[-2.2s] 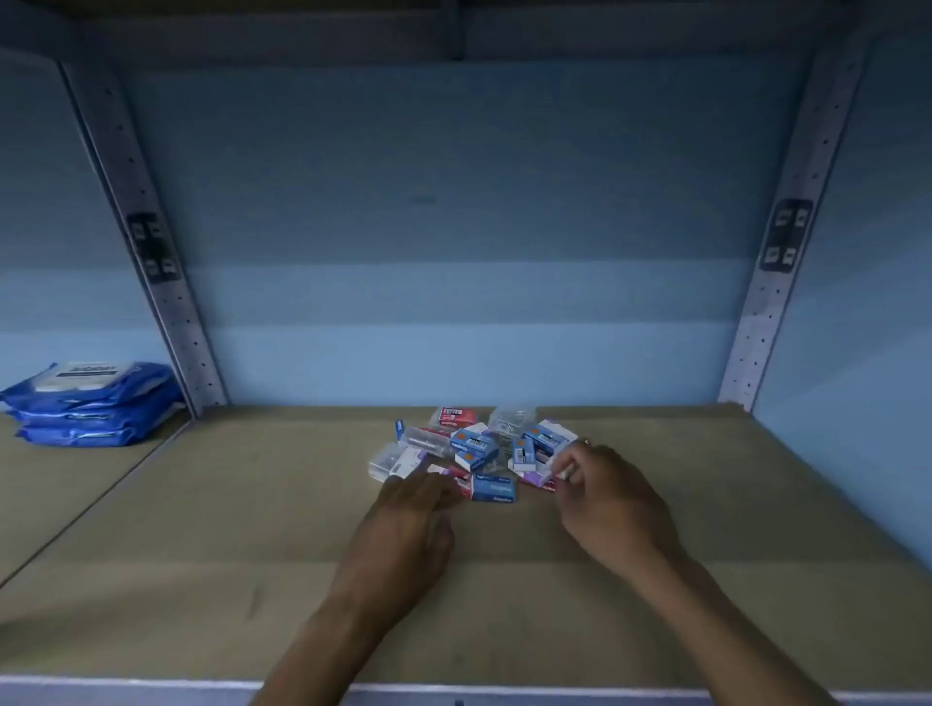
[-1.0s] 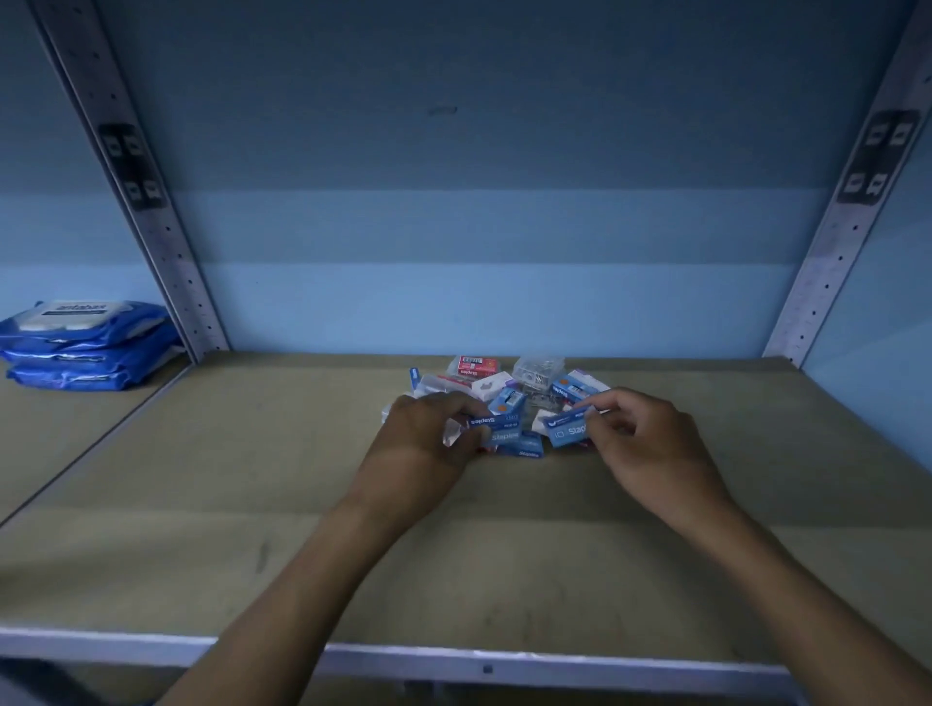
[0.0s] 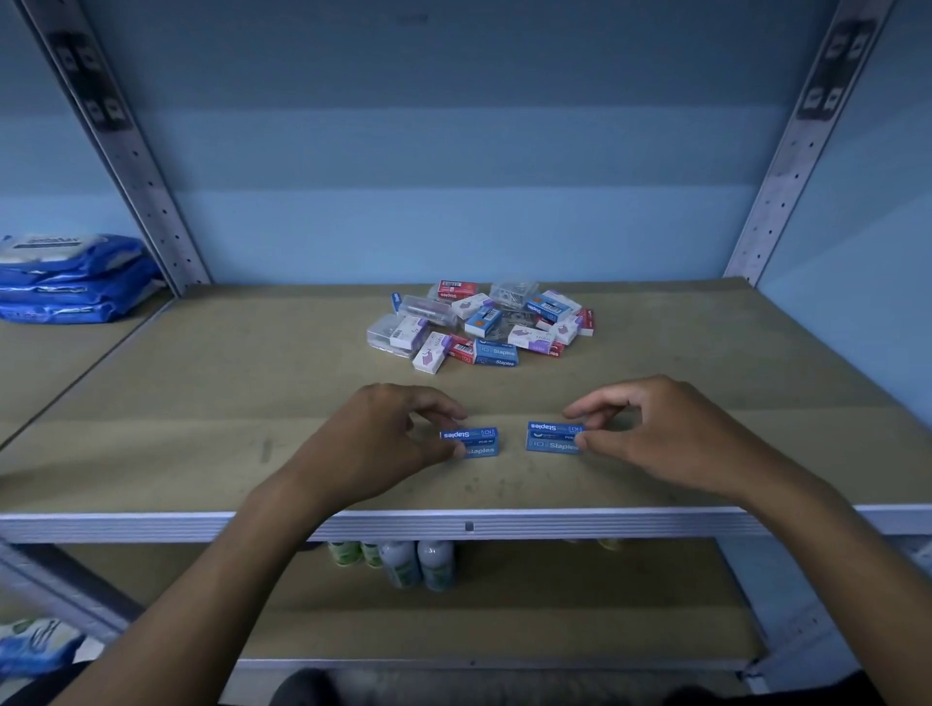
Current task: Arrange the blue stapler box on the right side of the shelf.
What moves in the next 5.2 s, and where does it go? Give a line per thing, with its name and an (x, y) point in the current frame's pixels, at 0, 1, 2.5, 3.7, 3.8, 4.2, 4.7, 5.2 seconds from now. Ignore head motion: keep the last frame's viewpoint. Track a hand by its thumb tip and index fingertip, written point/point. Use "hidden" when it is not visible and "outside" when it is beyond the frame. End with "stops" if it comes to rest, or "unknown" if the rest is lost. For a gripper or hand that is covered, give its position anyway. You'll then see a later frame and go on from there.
blue staples box: (470, 441) (636, 429) (718, 466) stops
blue staples box: (555, 437) (738, 429) (811, 458) stops
blue staples box: (482, 320) (482, 320) (482, 320) (487, 357) (489, 366) (476, 400) (470, 408) (462, 398)
blue staples box: (495, 354) (495, 354) hidden (513, 389) (519, 397) (536, 411) (550, 429) (549, 427)
left hand: (462, 445)/(467, 421) (650, 430)/(640, 422) (575, 382)/(577, 370) (452, 394)/(473, 350) (458, 397)/(477, 360) (472, 410)/(445, 394) (490, 422)/(471, 379) (448, 397)/(455, 386)
right hand: (577, 440)/(564, 418) (749, 424)/(731, 411) (720, 389)/(705, 376) (514, 396)/(506, 381) (524, 405)/(509, 385) (542, 425)/(535, 396) (554, 441)/(539, 411) (560, 431)/(540, 409)

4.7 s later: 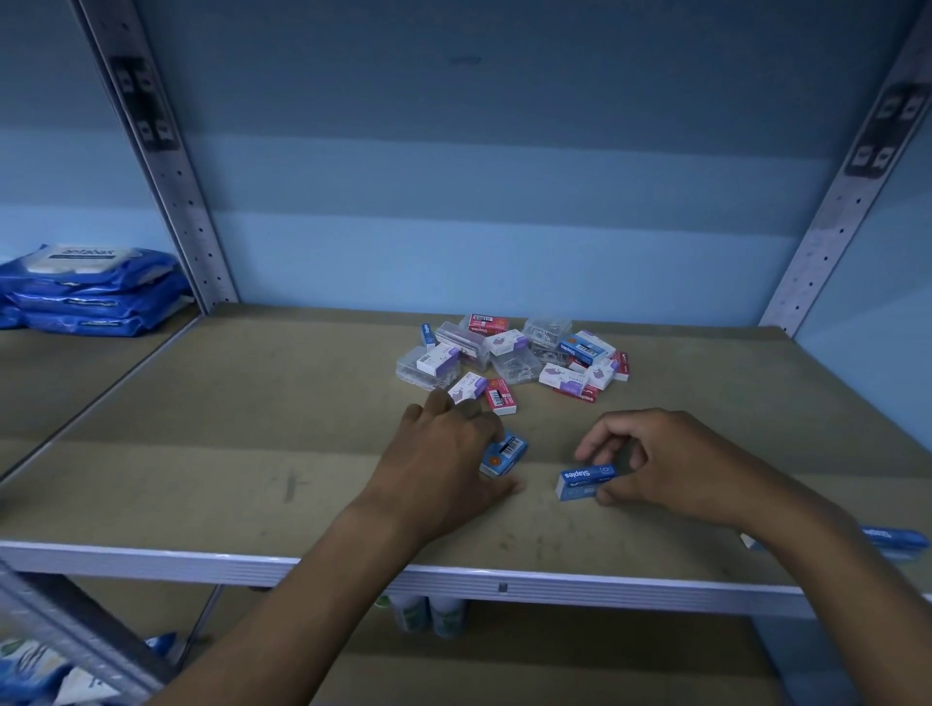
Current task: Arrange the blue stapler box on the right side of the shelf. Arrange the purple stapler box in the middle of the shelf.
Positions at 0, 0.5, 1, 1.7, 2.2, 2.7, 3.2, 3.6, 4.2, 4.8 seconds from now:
blue staples box: (502, 454) (497, 444) (493, 453) (557, 451) (693, 465) (749, 478) (768, 489) stops
blue staples box: (587, 482) (587, 480) (589, 482) (657, 469) (778, 470) (843, 486) (846, 501) (838, 500) stops
left hand: (528, 474)/(506, 424) (485, 444)/(490, 431) (497, 458)/(490, 436) (559, 457)/(556, 445) (696, 469)/(692, 453) (754, 485)/(755, 471) (776, 492)/(774, 477) (771, 477)/(759, 458) (539, 400)/(535, 390) (475, 389)/(460, 375)
right hand: (595, 499)/(580, 464) (602, 488)/(581, 463) (599, 469)/(579, 463) (661, 461)/(647, 457) (790, 464)/(770, 452) (849, 478)/(831, 470) (855, 493)/(837, 484) (856, 468)/(840, 460) (695, 409)/(676, 405) (578, 388)/(565, 363)

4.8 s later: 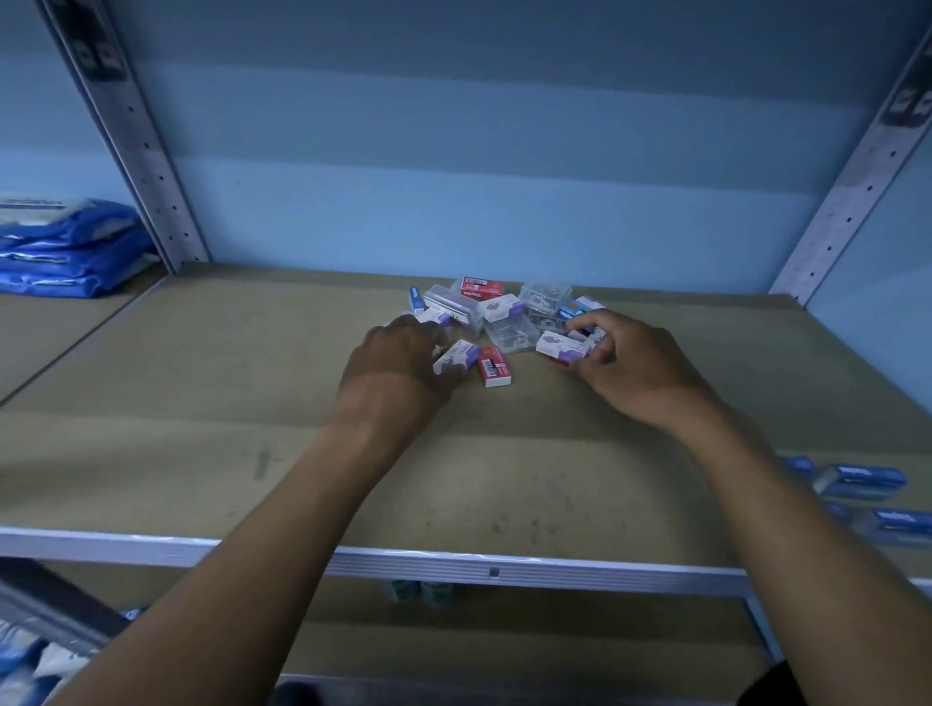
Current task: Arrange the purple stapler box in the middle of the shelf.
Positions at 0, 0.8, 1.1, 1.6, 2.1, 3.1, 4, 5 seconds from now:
purple and white staples box: (456, 357) (457, 363) (458, 364) (462, 388) (465, 437) (473, 468) (437, 470) (434, 502)
purple and white staples box: (561, 346) (560, 351) (562, 343) (547, 380) (548, 435) (557, 457) (539, 456) (522, 509)
left hand: (466, 359)/(450, 343) (468, 367)/(443, 356) (462, 359)/(441, 357) (443, 372)/(448, 378) (448, 420)/(457, 426) (404, 426)/(501, 457) (450, 496)/(454, 471) (462, 529)/(450, 482)
right hand: (579, 358)/(565, 331) (562, 359)/(535, 334) (562, 350)/(543, 331) (544, 381)/(539, 337) (549, 435)/(524, 366) (544, 426)/(537, 444) (544, 459)/(525, 445) (527, 456)/(520, 438)

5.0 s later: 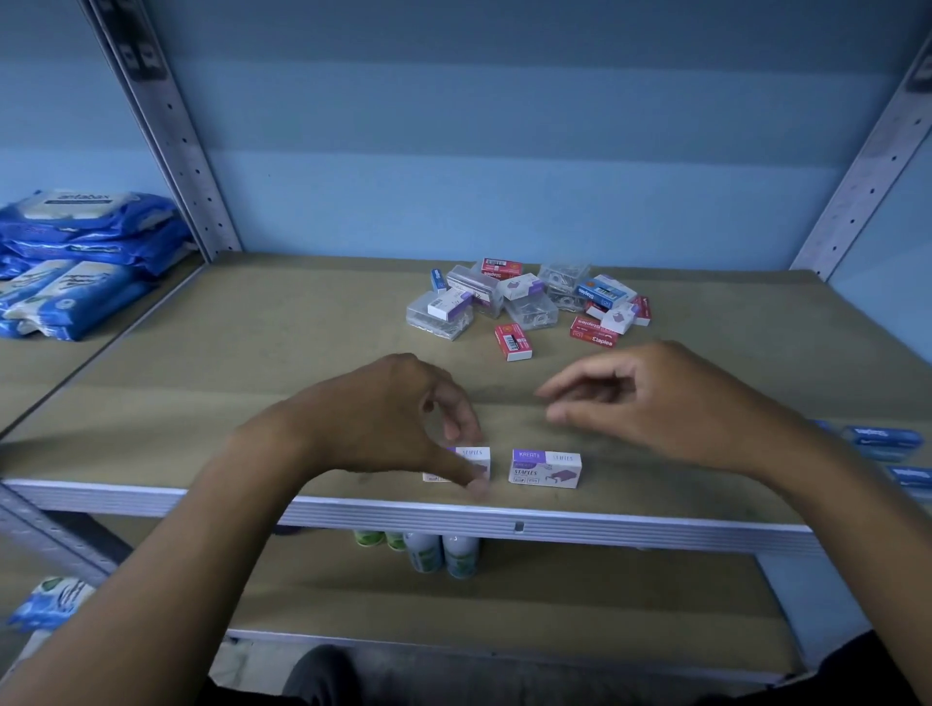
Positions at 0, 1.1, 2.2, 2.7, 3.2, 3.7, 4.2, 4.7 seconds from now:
red staples box: (513, 342) (517, 355) (506, 376) (487, 376) (485, 381) stops
red staples box: (593, 332) (592, 339) (563, 368) (575, 375) (572, 392) (576, 396) (582, 375) (564, 391)
left hand: (489, 482)/(476, 443) (496, 355)/(526, 338) (505, 372)/(498, 365) (474, 352)/(483, 360) (472, 361)/(482, 364) (473, 360)/(482, 364) (473, 363)/(483, 367) (472, 368)/(484, 368)
right hand: (549, 416)/(541, 401) (615, 359)/(571, 341) (563, 369)/(564, 352) (595, 360)/(569, 359) (589, 404)/(572, 383) (584, 409)/(576, 382) (579, 384)/(546, 340) (564, 390)/(544, 353)

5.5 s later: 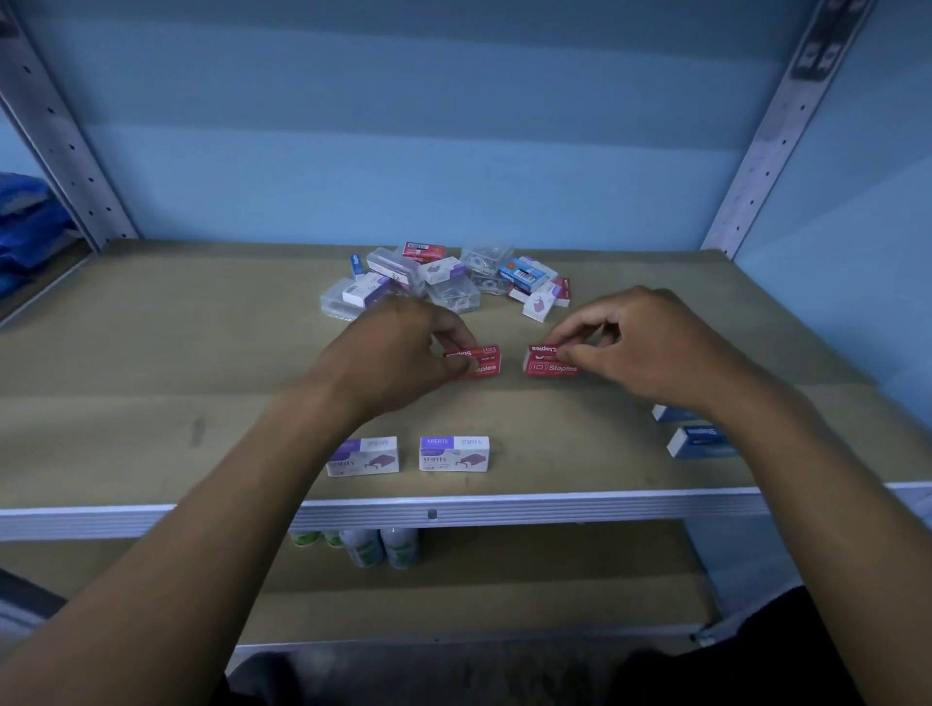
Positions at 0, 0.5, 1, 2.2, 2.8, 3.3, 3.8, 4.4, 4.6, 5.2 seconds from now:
red staples box: (473, 361) (538, 403) (544, 448) stops
red staples box: (550, 361) (611, 406) (619, 445) stops
purple and white staples box: (367, 290) (367, 290) (367, 290) (367, 290) (375, 295) (365, 311) (382, 331) (395, 359) (398, 362) (395, 373)
purple and white staples box: (542, 300) (542, 300) (542, 300) (542, 300) (540, 303) (535, 326) (500, 361) (487, 361) stops
left hand: (476, 358)/(477, 349) (541, 403)/(545, 391) (550, 448)/(559, 429) (480, 366)/(476, 329) (407, 324)/(383, 278) (370, 322)/(361, 310) (381, 344)/(372, 324) (386, 370)/(385, 354) (388, 383)/(387, 359) (344, 351)/(427, 354)
right hand: (562, 351)/(547, 346) (623, 396)/(609, 390) (630, 435)/(615, 429) (576, 367)/(556, 356) (531, 320)/(535, 297) (522, 332)/(530, 326) (481, 366)/(500, 363) (491, 374)/(484, 333) (492, 383)/(468, 329) (483, 373)/(468, 340)

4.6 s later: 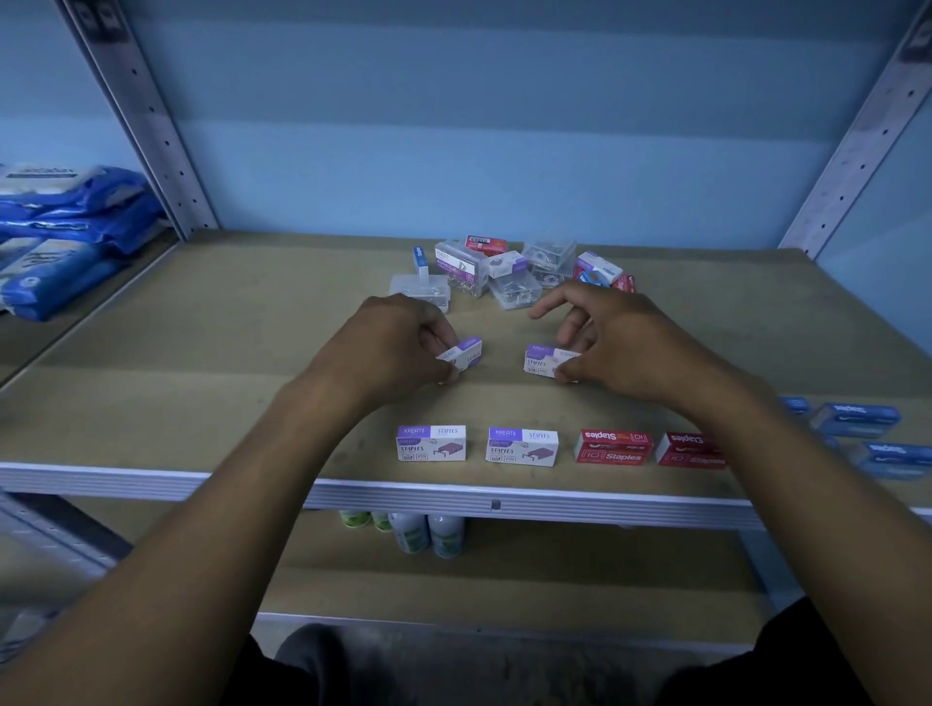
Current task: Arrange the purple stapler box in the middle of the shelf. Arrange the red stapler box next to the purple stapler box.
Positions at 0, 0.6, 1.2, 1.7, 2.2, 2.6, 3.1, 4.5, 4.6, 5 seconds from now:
purple and white staples box: (462, 354) (459, 364) (463, 369) (453, 364) (444, 395) (443, 406) stops
purple and white staples box: (550, 361) (552, 361) (547, 367) (541, 371) (527, 401) (519, 407) stops
purple and white staples box: (507, 263) (507, 263) (507, 263) (507, 263) (507, 263) (507, 263) (507, 263) (515, 281) (518, 293) (575, 280)
clear plastic case: (460, 266) (460, 266) (460, 266) (460, 266) (460, 266) (460, 266) (460, 266) (465, 271) (467, 277) (472, 246)
left hand: (453, 374)/(453, 350) (412, 340)/(493, 347) (457, 366)/(457, 355) (450, 363)/(447, 350) (441, 397)/(439, 383) (438, 412)/(438, 392) (474, 360)/(474, 353) (446, 279)/(456, 246) (446, 281)/(456, 251) (470, 250)/(465, 230)
right hand: (557, 379)/(535, 323) (548, 368)/(534, 334) (546, 366)/(536, 354) (539, 369)/(529, 357) (526, 407)/(513, 390) (518, 414)/(503, 397) (549, 364)/(537, 358) (523, 325)/(538, 309) (520, 331)/(549, 314) (546, 286)/(550, 293)

